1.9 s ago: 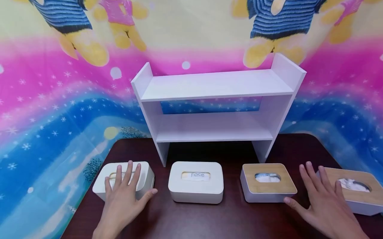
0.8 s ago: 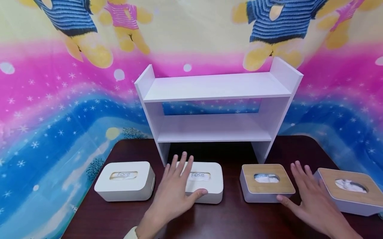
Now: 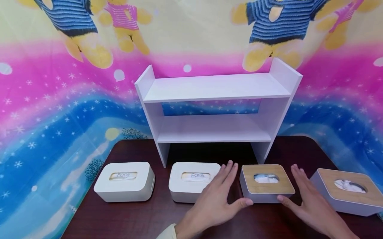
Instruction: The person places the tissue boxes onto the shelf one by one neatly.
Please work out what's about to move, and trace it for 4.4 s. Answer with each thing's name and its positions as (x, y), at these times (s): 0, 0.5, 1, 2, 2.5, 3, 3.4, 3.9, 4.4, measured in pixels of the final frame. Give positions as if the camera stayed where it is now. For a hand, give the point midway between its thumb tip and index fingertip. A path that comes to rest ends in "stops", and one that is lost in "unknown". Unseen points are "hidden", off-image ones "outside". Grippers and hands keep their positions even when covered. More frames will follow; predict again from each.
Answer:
tissue box with wooden lid: (266, 183) (266, 183) (266, 183) (267, 183) (270, 181) (265, 170) (258, 161) (249, 150) (248, 144)
left hand: (246, 181) (256, 182) (255, 184) (254, 187) (256, 183) (250, 173) (241, 164) (232, 152) (231, 145)
right hand: (288, 178) (288, 180) (289, 183) (292, 185) (296, 183) (293, 173) (284, 163) (274, 151) (274, 143)

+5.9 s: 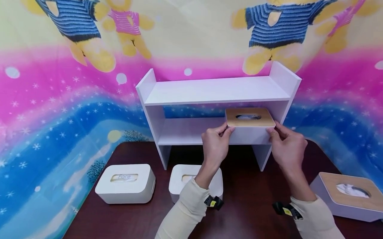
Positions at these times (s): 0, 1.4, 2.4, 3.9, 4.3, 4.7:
white tissue box: (190, 182) (190, 182) (190, 182) (195, 184) (192, 174) (190, 163)
left hand: (235, 123) (200, 151) (177, 174) (176, 191) (174, 183) (170, 172)
right hand: (275, 122) (256, 157) (224, 184) (221, 193) (221, 181) (221, 171)

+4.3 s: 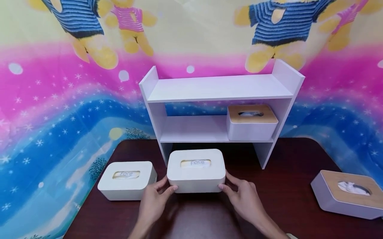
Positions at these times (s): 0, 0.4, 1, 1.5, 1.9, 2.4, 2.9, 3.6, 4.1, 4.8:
white tissue box: (196, 171) (194, 160) (192, 140) (190, 129) (190, 127) (189, 124) stops
left hand: (176, 180) (172, 169) (168, 149) (168, 137) (169, 133) (169, 130) (169, 128) (164, 140) (142, 153) (113, 172)
right hand: (223, 179) (223, 168) (222, 147) (218, 135) (216, 131) (215, 128) (215, 127) (213, 141) (195, 161) (169, 175)

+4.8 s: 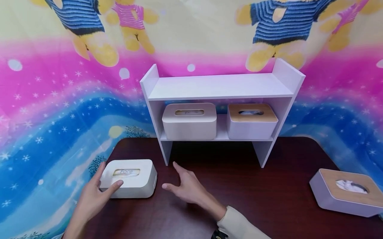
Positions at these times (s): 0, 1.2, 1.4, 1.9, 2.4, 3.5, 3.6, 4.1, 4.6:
white tissue box: (127, 179) (126, 178) (128, 179) (137, 180) (151, 177) (177, 168) (178, 167) (182, 158) (183, 145)
left hand: (113, 170) (111, 182) (113, 183) (118, 183) (127, 182) (151, 172) (152, 170) (153, 159) (152, 145)
right hand: (169, 173) (148, 182) (149, 182) (160, 179) (176, 176) (205, 169) (207, 168) (211, 158) (215, 144)

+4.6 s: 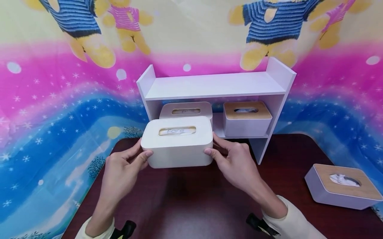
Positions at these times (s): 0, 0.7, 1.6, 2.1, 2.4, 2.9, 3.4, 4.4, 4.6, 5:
white tissue box: (178, 141) (177, 120) (175, 88) (176, 71) stops
left hand: (149, 144) (146, 119) (140, 85) (148, 70) (150, 67) (150, 67) (151, 67) (155, 91) (165, 111) (189, 138)
right hand: (210, 141) (212, 117) (212, 81) (208, 65) (207, 64) (206, 65) (205, 64) (224, 95) (232, 113) (247, 141)

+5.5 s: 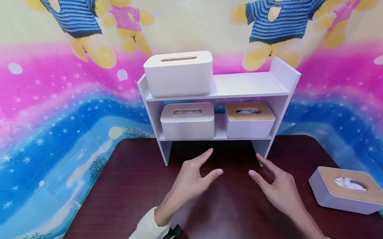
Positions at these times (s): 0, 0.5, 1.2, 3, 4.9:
tissue box with wooden lid: (347, 189) (347, 189) (347, 189) (347, 187) (311, 181)
left hand: (220, 160) (240, 164) (266, 169) (327, 185) (296, 178)
right hand: (255, 162) (279, 168) (323, 173) unknown

